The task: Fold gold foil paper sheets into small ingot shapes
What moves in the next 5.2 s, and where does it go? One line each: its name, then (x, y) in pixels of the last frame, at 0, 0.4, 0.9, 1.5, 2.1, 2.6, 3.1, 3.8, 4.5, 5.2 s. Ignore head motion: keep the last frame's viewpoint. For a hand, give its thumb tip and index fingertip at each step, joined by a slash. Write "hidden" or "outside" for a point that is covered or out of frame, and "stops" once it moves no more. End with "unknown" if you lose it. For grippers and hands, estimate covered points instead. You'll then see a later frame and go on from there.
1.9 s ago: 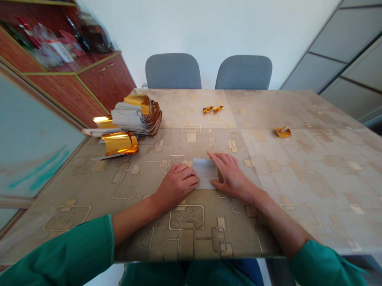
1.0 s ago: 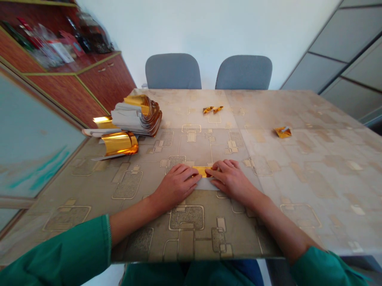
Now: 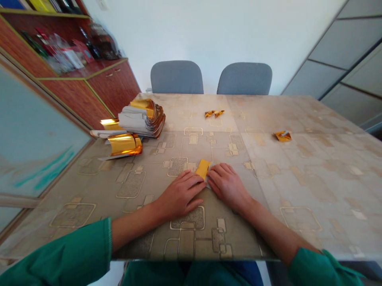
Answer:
left hand: (203, 200)/(207, 187) (200, 195)/(206, 183) (200, 200)/(206, 183) (203, 204)/(209, 185) (204, 187)/(205, 187) (207, 187)/(206, 187) (208, 185)/(205, 185) (206, 187)/(208, 186) (205, 192)/(205, 186) (209, 186)/(207, 186)
right hand: (208, 179)/(208, 180) (209, 178)/(207, 178) (209, 178)/(206, 175) (208, 178)/(205, 174) (208, 176)/(203, 172) (209, 177)/(206, 175) (215, 187)/(211, 186) (212, 191)/(212, 186) (210, 189)/(211, 186) (212, 187)/(214, 189)

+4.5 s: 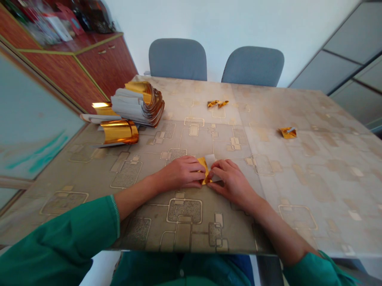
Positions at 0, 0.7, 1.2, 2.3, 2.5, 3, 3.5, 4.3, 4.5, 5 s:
left hand: (203, 186)/(204, 180) (208, 180)/(206, 180) (208, 178)/(205, 177) (207, 174)/(204, 174) (207, 174)/(204, 175) (206, 173)/(202, 173) (206, 180)/(207, 178) (204, 184)/(207, 176) (202, 188)/(209, 177) (200, 190)/(208, 178)
right hand: (209, 183)/(210, 180) (211, 181)/(213, 183) (212, 180)/(214, 183) (211, 178)/(213, 179) (211, 177)/(213, 178) (212, 178)/(212, 178) (213, 179)/(215, 180) (214, 179)/(209, 176) (215, 181)/(209, 175) (215, 177)/(208, 174)

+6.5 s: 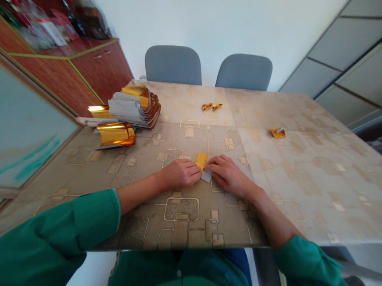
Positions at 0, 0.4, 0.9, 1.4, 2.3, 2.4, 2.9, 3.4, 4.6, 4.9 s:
left hand: (199, 173)/(198, 174) (198, 175)/(198, 174) (192, 187)/(200, 181) stops
right hand: (214, 174)/(203, 172) (210, 181)/(205, 176) (207, 174)/(208, 176) (206, 173)/(208, 175) (206, 173)/(208, 175) (206, 173)/(208, 175) (208, 180)/(207, 177) (207, 176)/(208, 177) (205, 172)/(207, 175) (206, 172)/(209, 173)

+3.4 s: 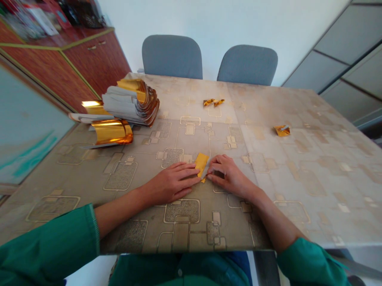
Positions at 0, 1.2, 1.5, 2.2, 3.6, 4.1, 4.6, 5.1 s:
left hand: (191, 188)/(201, 181) (193, 187)/(204, 180) (192, 186)/(204, 180) (193, 189)/(203, 179) (189, 174)/(194, 170) (194, 167)/(195, 168) (198, 175)/(195, 172) (202, 182)/(198, 176)
right hand: (208, 176)/(209, 178) (206, 172)/(208, 174) (207, 172)/(210, 173) (204, 176)/(201, 176) (209, 176)/(205, 172) (206, 177)/(204, 170) (204, 173)/(200, 168) (208, 184)/(207, 179)

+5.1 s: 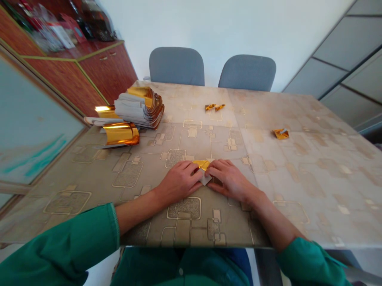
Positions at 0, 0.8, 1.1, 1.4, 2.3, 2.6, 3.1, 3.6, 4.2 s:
left hand: (203, 181)/(200, 176) (203, 176)/(199, 175) (203, 175)/(198, 174) (202, 175)/(198, 174) (202, 184)/(203, 181) (202, 183)/(203, 180) (195, 176)/(198, 177) (196, 172)/(197, 176) (200, 181)/(200, 178)
right hand: (209, 183)/(208, 179) (208, 176)/(211, 179) (209, 175)/(210, 178) (210, 174)/(210, 176) (208, 173)/(209, 173) (206, 174)/(209, 173) (209, 180)/(201, 179) (206, 182)/(201, 183) (205, 186)/(200, 183)

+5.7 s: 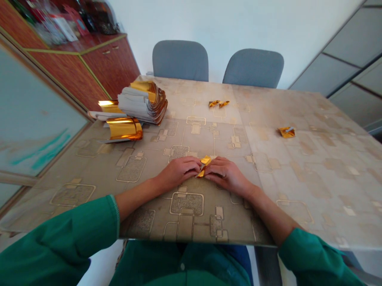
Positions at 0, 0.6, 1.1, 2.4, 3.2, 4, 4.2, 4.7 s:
left hand: (199, 172)/(200, 175) (200, 172)/(198, 175) (203, 175)/(203, 175) (201, 178)/(197, 175) (194, 171)/(194, 172) (194, 169)/(197, 170) (196, 172)/(197, 169) (196, 167)/(197, 164)
right hand: (205, 176)/(201, 178) (204, 172)/(206, 174) (203, 172)/(207, 172) (203, 176)/(202, 176) (206, 170)/(205, 169) (205, 163)/(205, 163) stops

